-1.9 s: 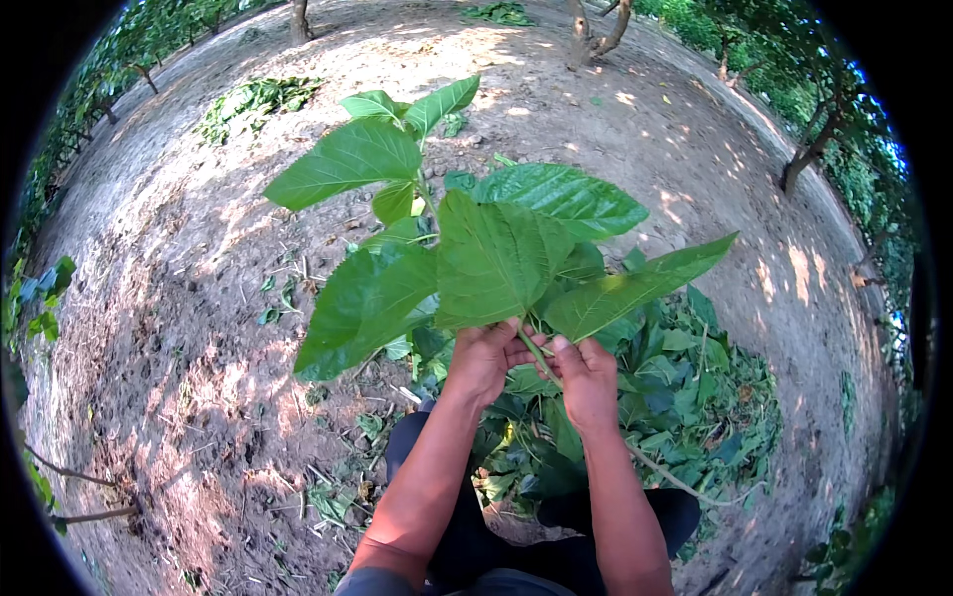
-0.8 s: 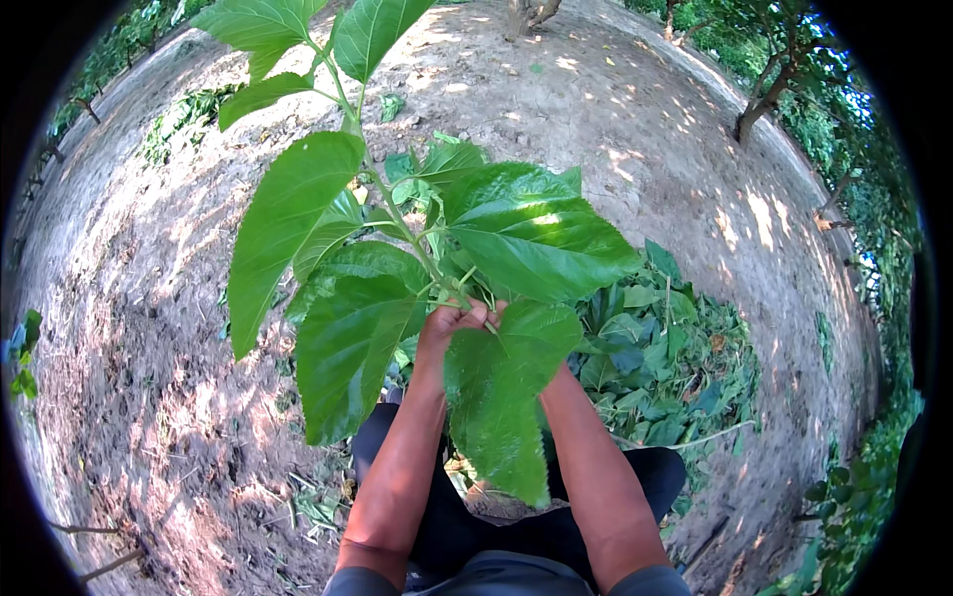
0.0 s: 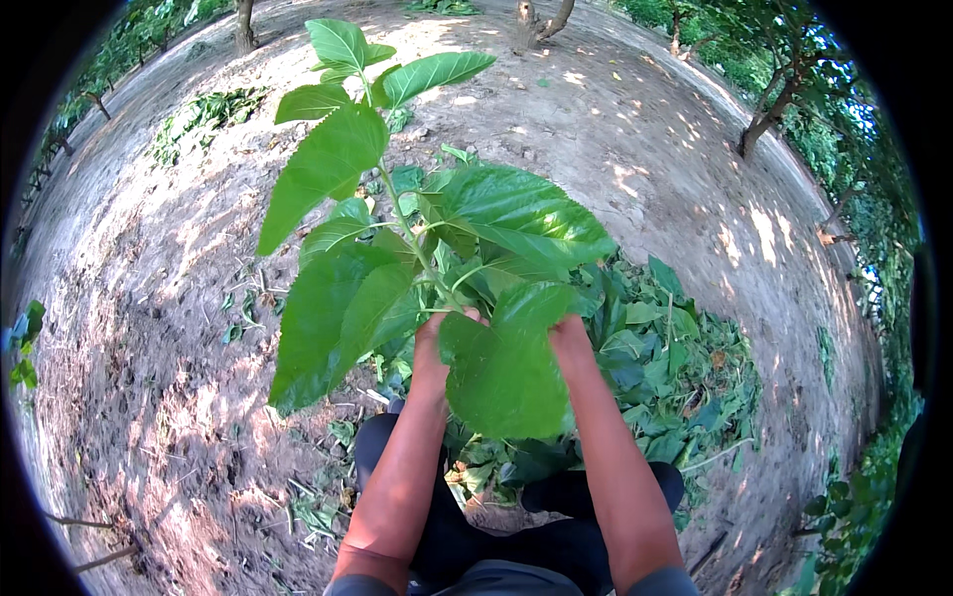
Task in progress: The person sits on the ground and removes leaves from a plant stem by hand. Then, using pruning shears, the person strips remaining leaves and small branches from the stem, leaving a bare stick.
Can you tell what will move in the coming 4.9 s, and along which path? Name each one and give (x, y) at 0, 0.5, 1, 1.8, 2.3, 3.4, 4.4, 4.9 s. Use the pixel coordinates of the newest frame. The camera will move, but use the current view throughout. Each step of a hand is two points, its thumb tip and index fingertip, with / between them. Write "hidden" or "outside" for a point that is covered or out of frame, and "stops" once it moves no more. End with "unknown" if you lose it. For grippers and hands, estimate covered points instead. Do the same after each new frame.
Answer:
long green plant stem: (454, 305) (466, 318) (484, 335) (475, 306) (455, 293) (472, 302) (485, 310) (483, 311)
broad green leaf: (506, 370) (528, 341) (554, 313) hidden hidden hidden hidden hidden
pointed veined green leaf: (340, 320) (343, 334) (333, 320) (358, 328) (362, 322) (373, 341) stops
large glossy green leaf: (521, 216) (527, 222) (524, 216) (552, 259) (508, 299) (552, 303) (576, 264) (573, 273)
left hand: (472, 321)/(471, 317) (471, 316)/(477, 319) (469, 309)/(474, 312) (483, 321)/(493, 318) (478, 320)/(475, 309) (504, 339)/(510, 323) (498, 342)/(503, 333) (493, 342)/(502, 323)
right hand: (529, 315)/(525, 314) (498, 335)/(491, 328) (535, 353)/(537, 366) (477, 304)/(458, 307) (480, 325)/(490, 299) (529, 290)/(522, 280) (498, 326)/(510, 316) (497, 326)/(503, 317)

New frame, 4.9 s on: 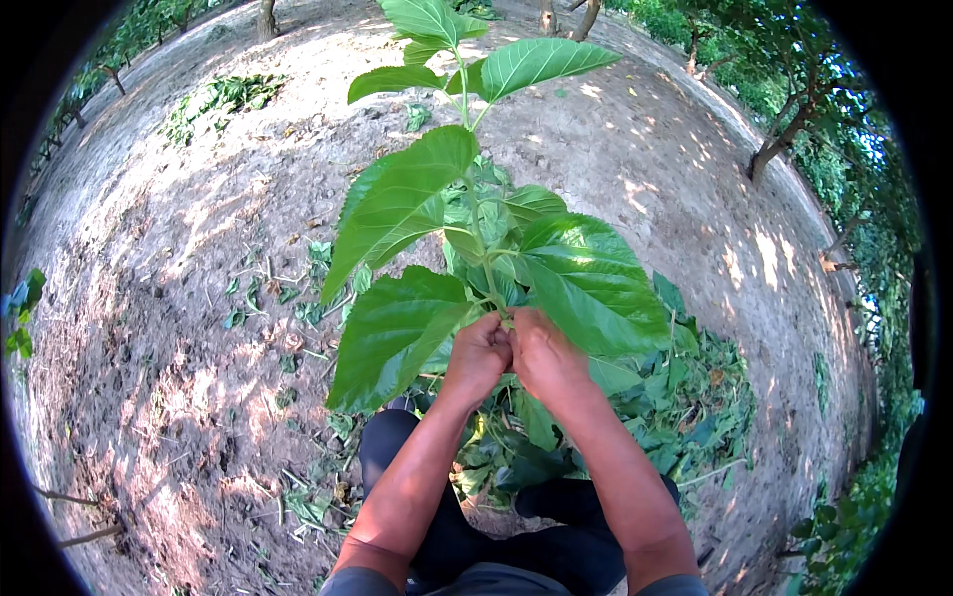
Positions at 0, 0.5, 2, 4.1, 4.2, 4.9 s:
long green plant stem: (503, 313) (495, 299) (483, 319) (484, 308) (482, 307) (501, 326)
pointed veined green leaf: (396, 332) (407, 351) (645, 480) hidden hidden hidden
large glossy green leaf: (593, 283) (578, 329) (472, 350) (561, 337) (560, 340) (567, 398)
left hand: (510, 344)/(520, 327) (516, 332)/(521, 328) (481, 312)/(488, 313) (486, 309)/(495, 306) (484, 307)/(494, 306) (511, 324)/(511, 335)
right hand: (516, 329)/(522, 321) (476, 304)/(504, 313) (717, 358)/(682, 339) (538, 409)/(537, 416) (539, 411)/(539, 420) (556, 355)/(536, 360)

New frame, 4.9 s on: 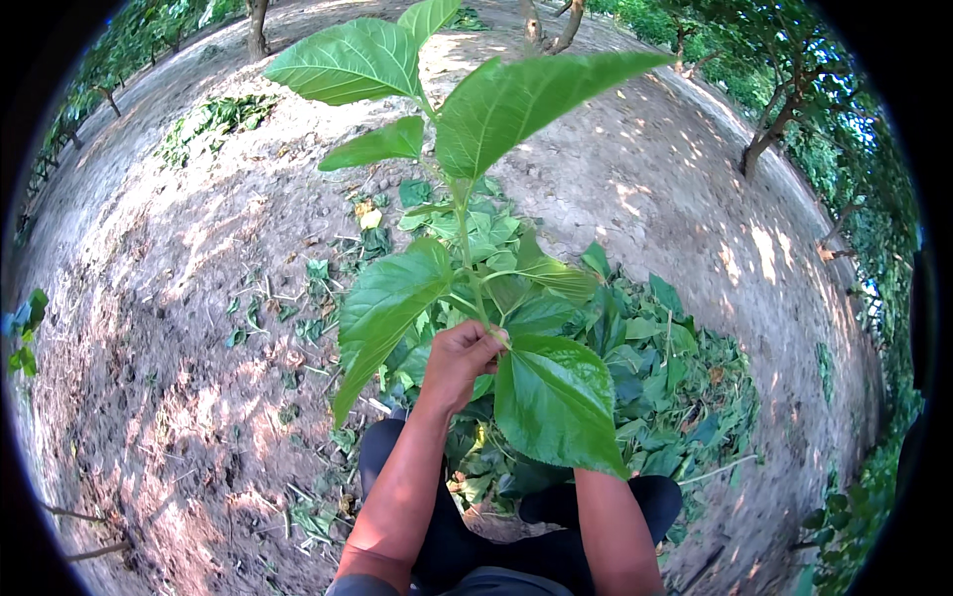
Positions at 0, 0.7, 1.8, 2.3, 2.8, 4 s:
long green plant stem: (491, 335) (509, 358) stops
large glossy green leaf: (558, 402) (568, 433) (589, 376) (595, 337) (590, 344) (536, 269)
left hand: (500, 333)/(501, 344) (505, 346)/(519, 351) (501, 330)/(503, 343) (509, 344)/(507, 348) (498, 333)/(497, 337) (514, 349)/(520, 350)
right hand: (546, 361)/(528, 367) (516, 330)/(516, 346) (534, 358)/(532, 361) (536, 345)/(535, 358) (545, 378)/(543, 383) (516, 315)/(505, 316)

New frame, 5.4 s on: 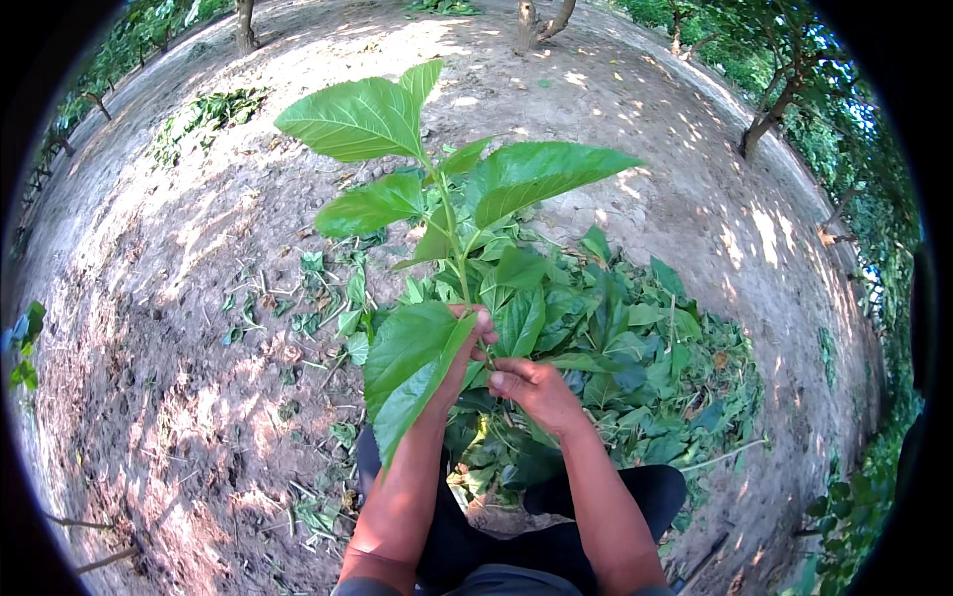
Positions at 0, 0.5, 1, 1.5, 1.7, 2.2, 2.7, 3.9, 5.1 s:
long green plant stem: (491, 365) (497, 362) (495, 359) (495, 360) (486, 366) (492, 368) (487, 371) (486, 375) (491, 388)
left hand: (482, 315)/(480, 310) (487, 320)/(504, 328) (489, 321)/(501, 319) (494, 323)/(501, 331) (488, 319)/(496, 324) (500, 326)/(512, 341) (503, 330)/(506, 343) (498, 327)/(499, 324) (509, 343)/(516, 356)
right hand: (500, 368)/(494, 366) (513, 383)/(503, 381) (504, 349)/(500, 325) (516, 319)/(509, 333) (529, 320)/(526, 330) (509, 294)/(504, 297) (511, 302)/(514, 314) (520, 289)/(517, 293) (540, 282)/(521, 284)

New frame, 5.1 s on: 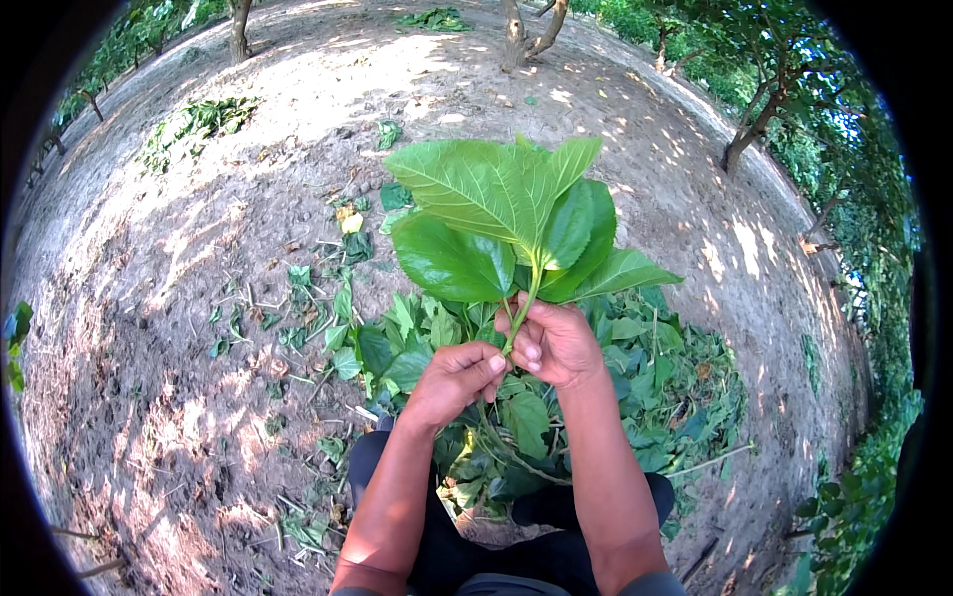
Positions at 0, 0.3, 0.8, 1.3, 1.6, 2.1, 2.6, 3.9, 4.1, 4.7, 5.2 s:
left hand: (501, 357)/(508, 369) (502, 361)/(508, 373) (496, 349)/(498, 357) (465, 324)/(471, 325) (474, 329)/(479, 333) (489, 345)/(491, 349) (499, 356)/(500, 365) (496, 346)/(493, 352) (501, 349)/(498, 354) (496, 348)/(493, 356) (494, 348)/(490, 355)
right hand: (531, 298)/(513, 300) (534, 303)/(521, 308) (514, 325)/(519, 322) (539, 392)/(542, 386) (559, 330)/(561, 329) (537, 299)/(541, 282) (526, 311)/(530, 289) (555, 302)/(564, 302) (553, 303)/(554, 317) (574, 296)/(575, 272) (561, 321)/(563, 308)

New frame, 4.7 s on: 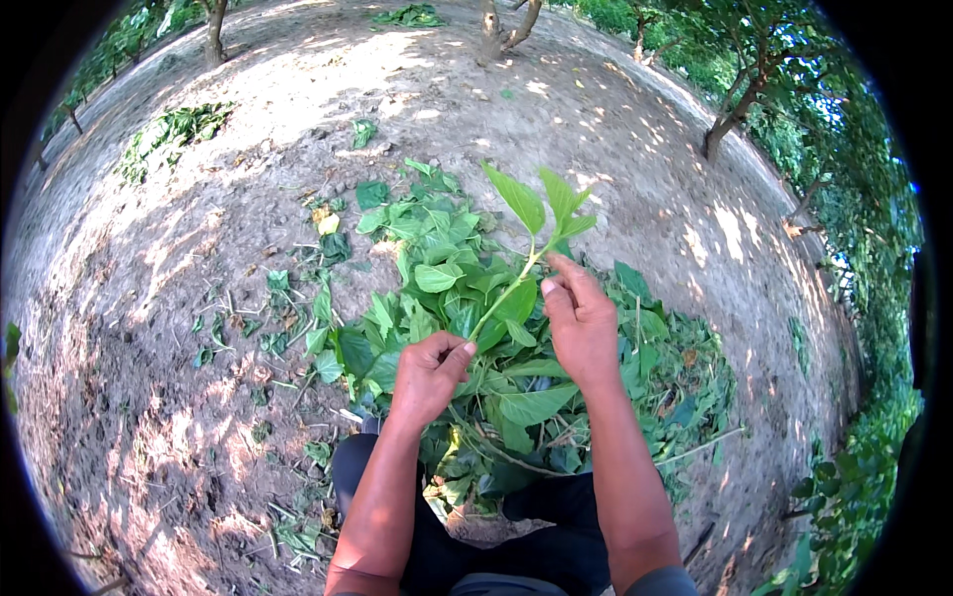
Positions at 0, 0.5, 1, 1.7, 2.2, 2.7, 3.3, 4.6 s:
long green plant stem: (459, 414) (456, 414) (454, 415) (463, 432) (460, 425) (479, 420) (528, 413) (636, 445)
left hand: (470, 346)/(467, 354) (468, 346)/(464, 353) (467, 345)/(463, 352) (483, 361)/(478, 367) (461, 344)/(459, 356) (442, 324)/(448, 329) (413, 322)/(423, 305) (616, 320)/(613, 317)
right hand: (546, 289)/(547, 264) (534, 315)/(537, 302) (527, 329)/(528, 318) (542, 331)/(544, 334) (549, 339)/(551, 338) (509, 377)/(516, 360) (523, 426)/(528, 422) (672, 459)/(676, 459)

